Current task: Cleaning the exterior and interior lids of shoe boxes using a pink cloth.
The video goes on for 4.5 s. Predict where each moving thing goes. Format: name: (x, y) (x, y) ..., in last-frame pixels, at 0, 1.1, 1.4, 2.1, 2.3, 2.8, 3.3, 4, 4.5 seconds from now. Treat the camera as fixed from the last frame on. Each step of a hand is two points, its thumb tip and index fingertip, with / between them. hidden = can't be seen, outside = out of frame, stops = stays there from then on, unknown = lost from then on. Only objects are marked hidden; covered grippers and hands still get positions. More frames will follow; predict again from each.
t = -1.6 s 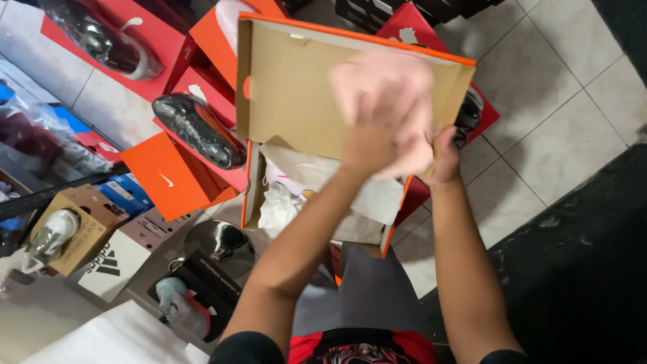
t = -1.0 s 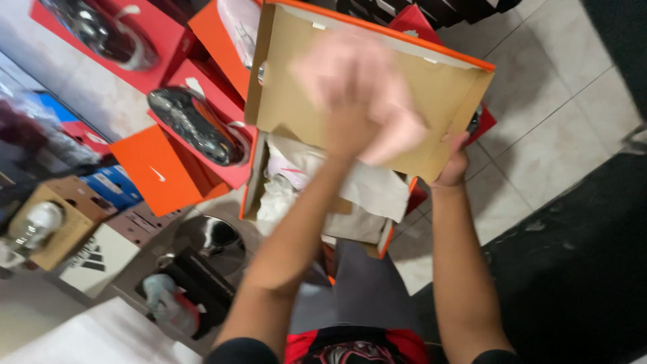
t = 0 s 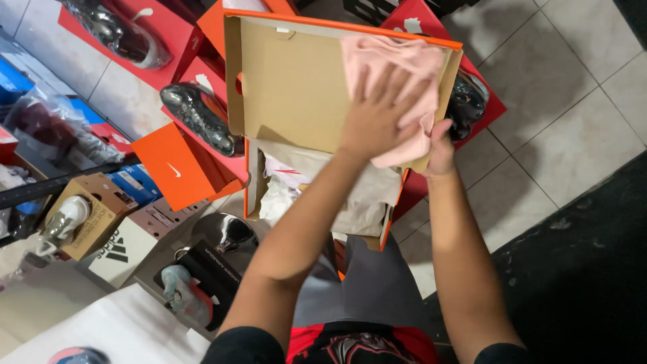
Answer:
pink cloth: (392, 91) (389, 90) (289, 79) (292, 81) (398, 98) (397, 129) (242, 300) (278, 228) (251, 359)
orange Nike shoe box: (332, 131) (316, 132) (336, 127) (330, 123) (324, 130) (355, 125) (339, 182) (342, 176) (331, 190)
left hand: (421, 119)/(428, 80) (410, 129)/(435, 86) (318, 99)/(307, 78) (330, 90)/(307, 55) (420, 136)/(429, 100) (391, 157)/(400, 140) (267, 271)/(272, 275) (260, 201)/(258, 190) (222, 354)/(209, 335)
right hand: (448, 122)/(413, 85) (442, 117)/(406, 94) (455, 112)/(420, 95) (440, 116)/(409, 92) (449, 109)/(418, 76) (488, 135)/(451, 100) (414, 184)/(435, 156) (420, 180)/(414, 171) (416, 184)/(390, 162)

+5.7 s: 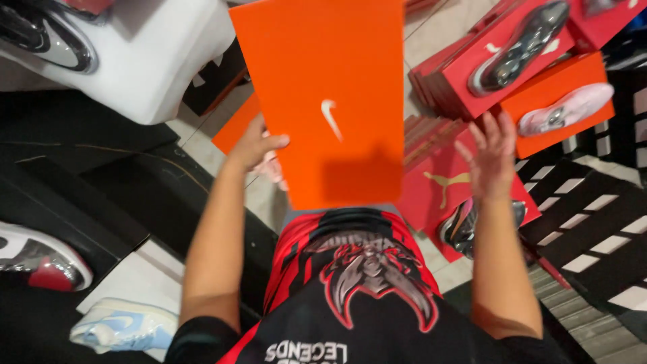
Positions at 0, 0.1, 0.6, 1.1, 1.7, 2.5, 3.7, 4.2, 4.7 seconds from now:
pink cloth: (271, 167) (260, 162) (228, 180) (258, 209) (237, 191) (246, 186) (245, 203) (315, 136) (397, 86)
orange Nike shoe box: (326, 106) (341, 115) (305, 162) (326, 142) (248, 145) (252, 144) (243, 137) stops
left hand: (297, 142)/(293, 106) (292, 151)/(291, 104) (260, 179)/(264, 123) (245, 190)/(247, 194) (221, 173)/(221, 177) (233, 166)/(232, 171) (245, 186)/(237, 188) (308, 114)/(319, 116) (375, 71)/(371, 59)
right hand: (507, 142)/(502, 114) (528, 136)/(513, 83) (369, 174)/(368, 116) (357, 143)/(360, 122) (269, 137)/(272, 119) (272, 131)/(284, 117) (286, 139)/(304, 130) (348, 134)/(327, 122) (393, 87)/(405, 77)

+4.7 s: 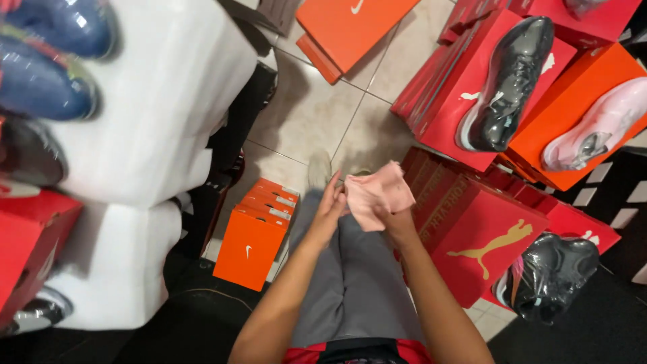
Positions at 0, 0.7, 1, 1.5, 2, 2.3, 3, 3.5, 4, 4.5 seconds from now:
pink cloth: (378, 196) (386, 79) (411, 6) outside (496, 88) (449, 277) (415, 317) (474, 348) (503, 240) (536, 260)
orange Nike shoe box: (354, 20) (354, 20) (354, 20) (340, 20) (410, 20) (439, 164) (454, 258) (466, 261) (442, 259) (443, 262)
left hand: (345, 196)/(338, 172) (328, 99)/(323, 99) (323, 48)/(302, 68) (298, 35)/(296, 38) outside (408, 79)/(405, 30) (517, 259)/(514, 228) (519, 232)/(518, 202) (512, 214)/(507, 203) (509, 232)/(509, 213)
right hand: (373, 204)/(383, 177) (383, 88)/(396, 73) (416, 10)/(433, 5) (405, 6)/outside (499, 104)/(545, 68) (460, 288)/(475, 273) (427, 310)/(425, 301) (456, 335)/(471, 342) (480, 236)/(502, 254) (523, 245)/(545, 257)

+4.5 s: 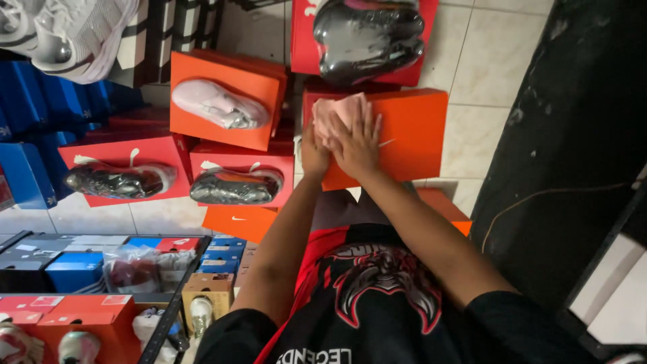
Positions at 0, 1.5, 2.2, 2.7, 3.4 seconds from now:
pink cloth: (340, 115) (354, 98) (362, 93) (321, 98) (329, 119)
left hand: (327, 131)/(315, 116) (321, 117)/(314, 124) (318, 117)/(312, 126) (315, 119)/(306, 124) (278, 139)/(287, 109)
right hand: (329, 137)/(334, 111) (361, 113)/(336, 93) (362, 102)/(345, 91) (325, 104)/(307, 90) (315, 141)/(308, 117)

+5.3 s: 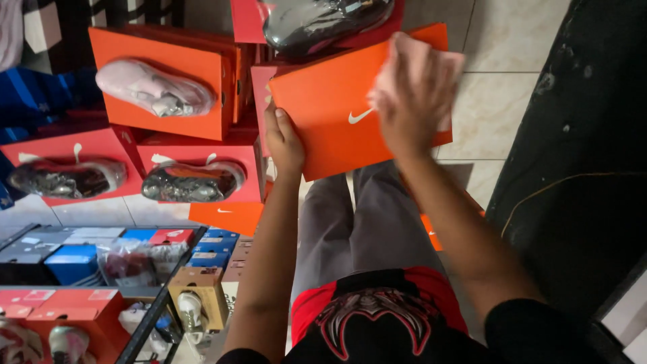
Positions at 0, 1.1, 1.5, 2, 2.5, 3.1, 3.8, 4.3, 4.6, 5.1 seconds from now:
pink cloth: (420, 79) (429, 68) (388, 132) (409, 132) (448, 55) (437, 81) (375, 159) (348, 168) (455, 134) (392, 155)
left hand: (278, 108)/(278, 93) (282, 111)/(270, 89) (275, 116)/(262, 95) (279, 109)/(261, 88) (300, 97)/(261, 97) (298, 98)/(261, 95) (309, 98)/(275, 93) (309, 98)/(277, 93) (312, 100)/(279, 94) (312, 102)/(280, 98)
right hand: (374, 97)/(394, 63) (394, 84)/(407, 50) (360, 143)/(350, 119) (373, 151)/(376, 130) (440, 71)/(439, 32) (430, 91)/(437, 62) (378, 146)/(384, 139) (357, 159)/(352, 157) (447, 125)/(459, 122) (394, 141)/(394, 137)

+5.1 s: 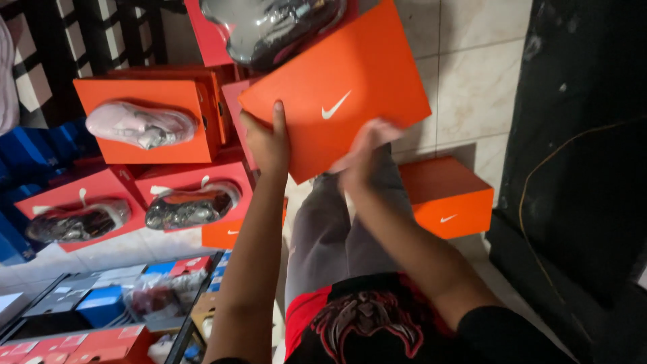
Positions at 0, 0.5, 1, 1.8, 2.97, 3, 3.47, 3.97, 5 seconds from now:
pink cloth: (372, 140) (311, 168) (402, 117) (335, 153) (234, 113) (233, 107) (254, 143) (281, 167) (217, 124)
orange Nike shoe box: (337, 99) (339, 88) (345, 85) (323, 90) (330, 101) (330, 98) (331, 99) (326, 96) (285, 93)
left hand: (279, 100)/(249, 103) (278, 97)/(245, 101) (282, 96)/(254, 99) (366, 202)/(341, 153) (228, 105)/(234, 93) (227, 104)/(231, 91) (244, 144)/(252, 131) (277, 171)/(278, 159) (255, 125)/(257, 132)
right hand: (370, 125)/(372, 122) (302, 157)/(294, 175) (389, 106)/(397, 97) (350, 131)/(317, 146) (358, 94)/(358, 20) (359, 93)/(359, 18) (360, 95)/(359, 19) (356, 92)/(357, 16) (384, 8)/(354, 33)

